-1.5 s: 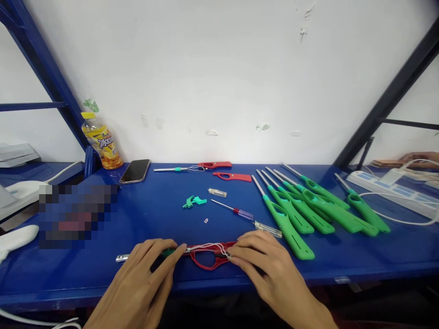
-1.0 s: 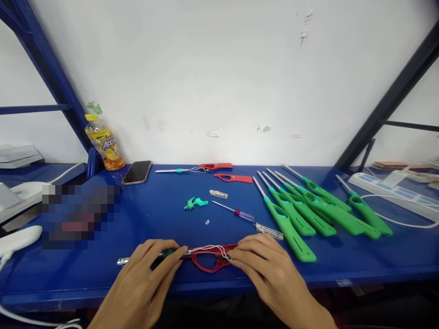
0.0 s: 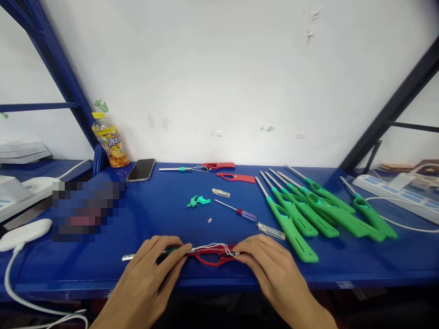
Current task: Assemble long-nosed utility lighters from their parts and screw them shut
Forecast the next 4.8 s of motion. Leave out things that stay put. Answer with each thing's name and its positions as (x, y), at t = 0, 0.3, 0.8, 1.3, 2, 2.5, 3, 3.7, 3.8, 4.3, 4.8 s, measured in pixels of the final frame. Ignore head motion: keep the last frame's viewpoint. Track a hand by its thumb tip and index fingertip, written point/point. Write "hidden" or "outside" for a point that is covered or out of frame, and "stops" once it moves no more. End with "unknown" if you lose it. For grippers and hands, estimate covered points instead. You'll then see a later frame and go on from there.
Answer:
green plastic trigger: (193, 202) (193, 202) (193, 202) (193, 202) (193, 202) (193, 202) (193, 202) (193, 202) (193, 202) (188, 204) (183, 205)
left hand: (179, 259)/(192, 243) (180, 258)/(193, 247) (178, 258)/(194, 248) (185, 263)/(201, 251) (188, 262)/(203, 256) (183, 254)/(194, 254) (182, 251)/(188, 252) (180, 253)/(189, 260) (182, 251)/(189, 255) (194, 204)/(201, 197) (179, 205)/(188, 201)

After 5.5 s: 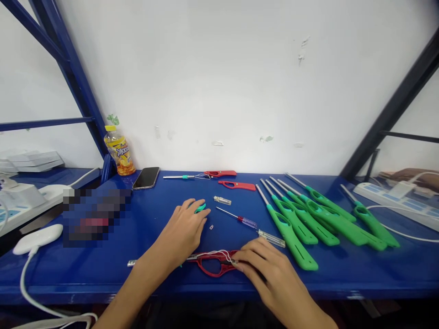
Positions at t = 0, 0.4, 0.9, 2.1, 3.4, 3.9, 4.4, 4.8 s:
half-assembled red lighter with metal nozzle: (209, 260) (209, 260) (210, 259) (209, 258) (216, 259) stops
green plastic trigger: hidden hidden (187, 211) (176, 220) (213, 262) (219, 263) stops
left hand: (201, 218)/(209, 212) (200, 218)/(206, 214) (211, 224)/(213, 231) (178, 218)/(174, 218) (198, 255)/(217, 249) (206, 258)/(215, 263) (205, 254)/(216, 262) (210, 250)/(216, 260)

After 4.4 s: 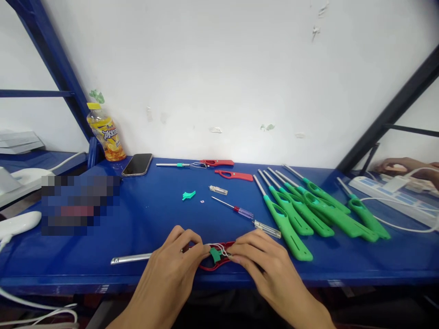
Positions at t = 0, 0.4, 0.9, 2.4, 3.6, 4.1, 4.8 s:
green plastic trigger: (215, 255) (215, 253) (214, 251) (214, 248) stops
left hand: (198, 243)/(209, 251) (203, 240)/(209, 249) (197, 241)/(210, 249) (193, 236)/(212, 240) (196, 237)/(214, 238) (197, 238)/(212, 239) (206, 248)/(216, 241)

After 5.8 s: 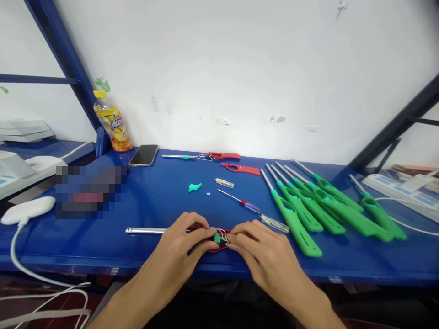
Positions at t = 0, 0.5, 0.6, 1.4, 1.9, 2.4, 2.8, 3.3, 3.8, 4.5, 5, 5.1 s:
left hand: (214, 234)/(219, 236) (211, 236)/(220, 236) (212, 235)/(220, 236) (213, 233)/(220, 234) (211, 239)/(219, 235) (214, 239)/(219, 237) (217, 237)/(219, 235) (218, 236)/(221, 235) (217, 234)/(221, 235) (211, 237)/(218, 234) (213, 238)/(221, 225) (210, 236)/(220, 220)
right hand: (234, 241)/(227, 245) (237, 241)/(225, 243) (236, 241)/(226, 244) (232, 245)/(225, 244) (231, 233)/(222, 234) (234, 230)/(229, 237) (229, 226)/(227, 227) (235, 243)/(229, 245) (233, 242)/(230, 246) (233, 245)/(227, 246) (231, 247)/(223, 231) (230, 249)/(220, 230)

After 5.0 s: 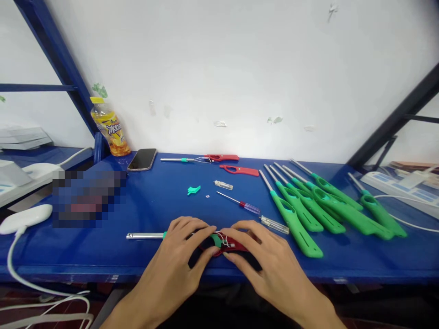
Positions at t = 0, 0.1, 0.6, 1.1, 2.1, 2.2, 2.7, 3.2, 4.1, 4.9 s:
left hand: (213, 241)/(220, 228) (210, 240)/(219, 223) (189, 233)/(200, 235) (202, 234)/(212, 229) (203, 232)/(214, 232) (203, 233)/(213, 233) (205, 235)/(213, 235) (213, 250)/(214, 237) (210, 247)/(215, 233) (202, 197)/(203, 194)
right hand: (231, 250)/(223, 234) (230, 252)/(220, 233) (230, 251)/(221, 233) (230, 250)/(221, 233) (231, 250)/(221, 235) (231, 249)/(222, 236) (233, 248)/(222, 240) (233, 247)/(221, 238) (231, 183)/(227, 178) (228, 184)/(229, 178)

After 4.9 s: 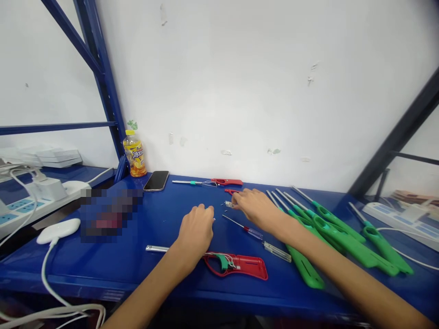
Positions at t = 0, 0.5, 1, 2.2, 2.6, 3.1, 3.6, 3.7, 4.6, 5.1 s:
small clear fuel tank: (232, 205) (252, 197) (240, 215) (235, 223) (234, 222) (235, 218) (233, 220) stops
tiny pinkish-white plastic part: (213, 219) (208, 211) (202, 202) (221, 215) stops
left hand: (210, 219)/(210, 216) (218, 225)/(215, 218) (202, 200)/(206, 201) (227, 211)/(223, 220) (227, 209)/(224, 218) (228, 214)/(225, 215) (226, 208)/(223, 209) (227, 208)/(224, 207) (226, 214)/(217, 217) (227, 212)/(216, 220)
right hand: (234, 209)/(235, 203) (250, 203)/(244, 197) (239, 219)/(240, 219) (226, 227)/(227, 224) (227, 225)/(228, 222) (229, 221)/(227, 218) (228, 223)/(224, 221) (228, 223)/(225, 221) (230, 222)/(224, 224) (234, 221)/(227, 225)

